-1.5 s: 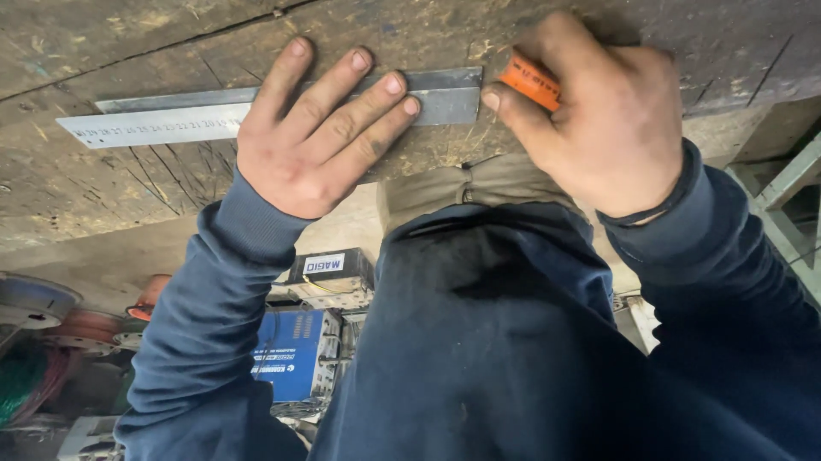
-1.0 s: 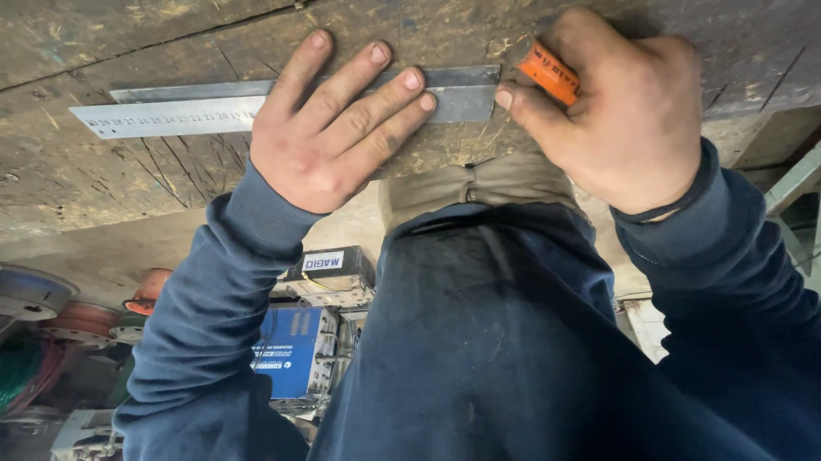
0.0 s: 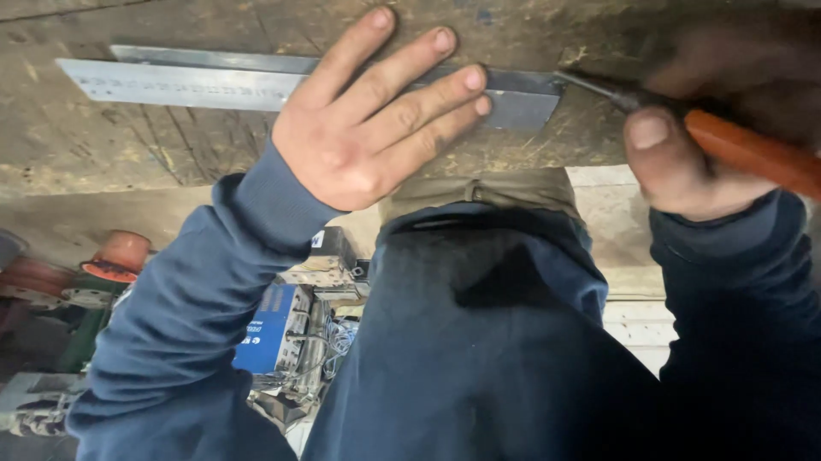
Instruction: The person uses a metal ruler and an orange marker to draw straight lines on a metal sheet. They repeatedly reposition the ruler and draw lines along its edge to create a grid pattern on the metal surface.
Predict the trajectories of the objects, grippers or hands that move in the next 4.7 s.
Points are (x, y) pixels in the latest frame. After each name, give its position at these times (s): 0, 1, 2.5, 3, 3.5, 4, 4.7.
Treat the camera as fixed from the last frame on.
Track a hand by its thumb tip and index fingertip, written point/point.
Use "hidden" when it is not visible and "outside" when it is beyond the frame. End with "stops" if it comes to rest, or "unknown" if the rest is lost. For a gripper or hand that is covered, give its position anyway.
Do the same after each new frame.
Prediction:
steel ruler: (308, 93) (297, 77) (283, 82) (291, 83) (282, 85) (263, 99) (254, 101)
orange-handled scriber: (712, 132) (712, 140) (698, 148) (694, 141) (707, 140) (724, 112) (743, 166)
left hand: (413, 123)/(464, 95) (398, 117)/(448, 82) (401, 110)/(446, 81) (394, 117)/(440, 82) (393, 121)/(442, 83) (418, 128)/(450, 103) (443, 138)/(492, 75)
right hand: (640, 130)/(685, 70) (614, 116)/(647, 101) (595, 108)/(623, 103) (589, 106)/(623, 96) (595, 91)/(623, 82) (610, 76)/(687, 25) (612, 112)/(676, 104)

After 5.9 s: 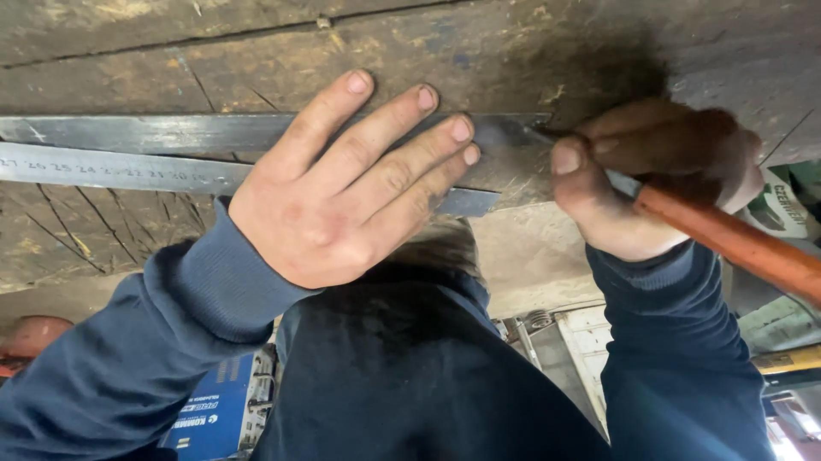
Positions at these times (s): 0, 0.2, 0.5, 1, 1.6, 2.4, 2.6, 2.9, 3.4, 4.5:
steel ruler: (228, 178) (228, 176) (220, 174) (216, 173) (211, 171) (205, 179) (205, 178) (203, 179) (203, 177) (201, 199)
orange-handled scriber: (686, 215) (685, 218) (684, 216) (671, 233) (675, 223) (670, 215) (669, 220) (674, 217) (670, 222) (719, 210)
left hand: (402, 180)/(452, 140) (407, 179)/(454, 140) (406, 185)/(454, 145) (409, 181)/(456, 144) (406, 182)/(451, 144) (400, 183)/(445, 144) (400, 184)/(444, 146) (398, 186)/(444, 146) (400, 187)/(444, 147) (404, 230)/(441, 188)
right hand: (556, 146)/(616, 151) (558, 150)/(594, 168) (550, 160)/(590, 166) (557, 156)/(581, 176) (540, 159)/(578, 169) (542, 157)/(576, 161) (536, 157)/(574, 166) (541, 159)/(574, 163) (539, 158)/(574, 168) (585, 171)/(626, 126)

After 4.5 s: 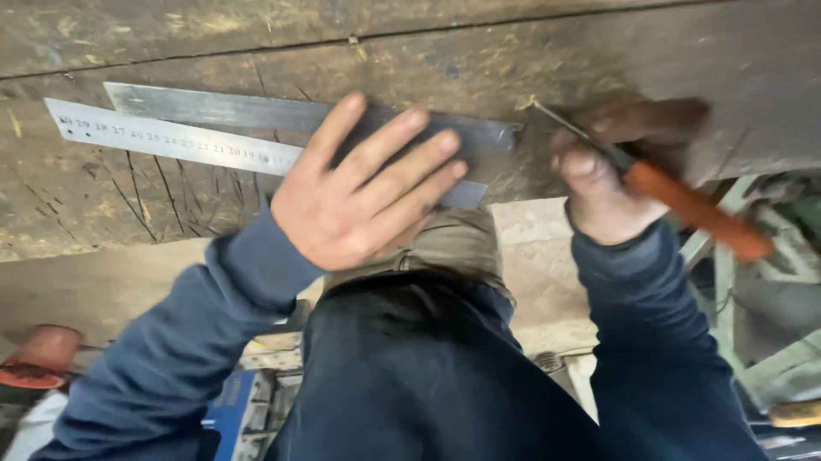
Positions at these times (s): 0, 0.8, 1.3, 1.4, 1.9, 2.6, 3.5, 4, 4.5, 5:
steel ruler: (267, 156) (355, 269) (270, 247) (261, 241) (413, 213) (468, 188) (458, 169) (453, 172) (440, 178) (427, 178)
orange-handled scriber: (657, 183) (494, 208) (500, 216) (486, 209) (513, 271) (564, 211) (505, 215) (493, 220) (466, 237) (423, 207)
dark flat metal strip: (312, 118) (414, 89) (317, 123) stops
left hand: (416, 201)/(447, 161) (389, 262)/(404, 254) (345, 235)/(349, 219) (331, 237)/(335, 219) (438, 254)/(430, 220) (355, 232)/(351, 204) (369, 208)/(386, 202) (365, 203)/(388, 196) (368, 202)/(393, 200) (373, 201)/(395, 196)
right hand: (558, 155)/(588, 123) (456, 189)/(450, 170) (448, 213)/(446, 182) (437, 209)/(431, 181) (450, 270)/(467, 210) (527, 182)/(506, 179) (482, 189)/(458, 184) (470, 191)/(441, 192) (429, 249)/(420, 184) (389, 203)/(380, 181)

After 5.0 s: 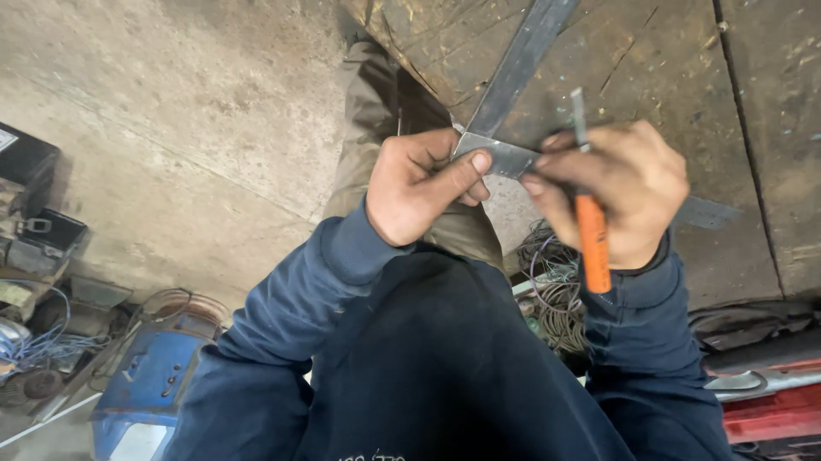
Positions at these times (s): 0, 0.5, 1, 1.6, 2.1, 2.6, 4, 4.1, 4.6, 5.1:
steel ruler: (590, 181) (590, 186) (589, 187) (581, 185) (557, 179) stops
orange-handled scriber: (589, 205) (555, 210) (564, 212) (653, 158) (621, 191) (618, 188) (610, 199) (616, 197) (612, 203) (621, 203)
left hand: (480, 161)/(490, 168) (479, 162)/(489, 170) (480, 163)/(489, 172) (481, 166)/(485, 180) (478, 170)/(478, 186) (481, 172)/(483, 185) (477, 171)/(482, 183) (477, 171)/(482, 183) (478, 171)/(478, 189) (479, 170)/(477, 191)
right hand: (531, 178)/(550, 156) (510, 188)/(516, 167) (516, 191)/(530, 162) (532, 139)/(588, 127) (512, 151)/(558, 149) (519, 152)/(564, 149) (503, 149)/(547, 149) (507, 148)/(549, 149) (514, 154)/(562, 148) (516, 151)/(553, 154)

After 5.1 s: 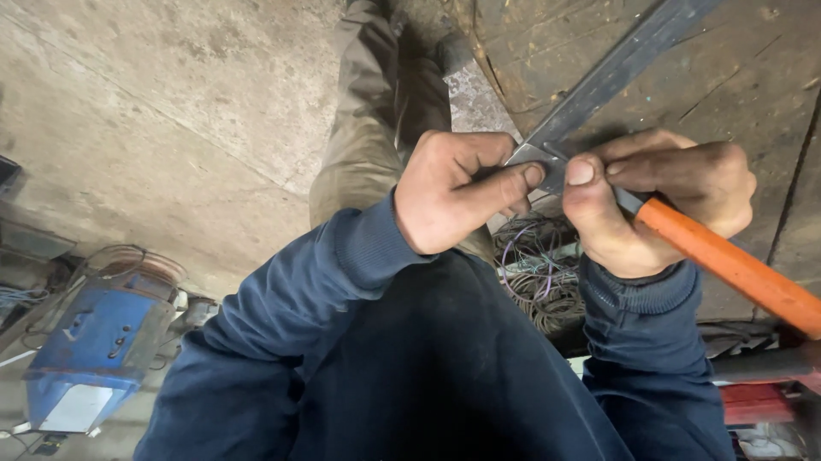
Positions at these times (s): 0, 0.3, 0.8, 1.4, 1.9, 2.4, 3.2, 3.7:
steel ruler: (613, 202) (614, 203) (614, 204) (615, 206) (619, 207) (622, 206) (656, 217) (608, 237)
orange-handled scriber: (686, 238) (686, 238) (687, 240) (680, 245) (685, 246) (695, 244) (703, 244) (666, 267)
left hand: (532, 179)/(522, 200) (532, 180)/(518, 200) (531, 179)/(521, 199) (533, 180)/(522, 200) (534, 181)/(523, 201) (537, 180)/(521, 202) (543, 188)/(524, 207) (577, 279)/(596, 262)
right hand: (575, 163)/(613, 172) (573, 162)/(615, 172) (575, 164)/(617, 173) (572, 165)/(613, 172) (578, 166)/(622, 174) (584, 163)/(641, 165) (593, 170)/(647, 168) (674, 241)/(690, 236)

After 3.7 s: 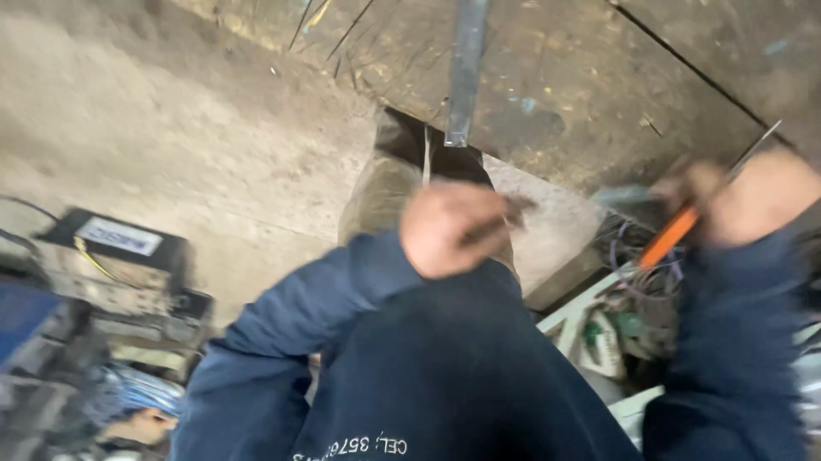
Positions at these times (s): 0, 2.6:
orange-handled scriber: (699, 207) (596, 184)
right hand: (696, 178)/(711, 167) (508, 142)/(544, 142)

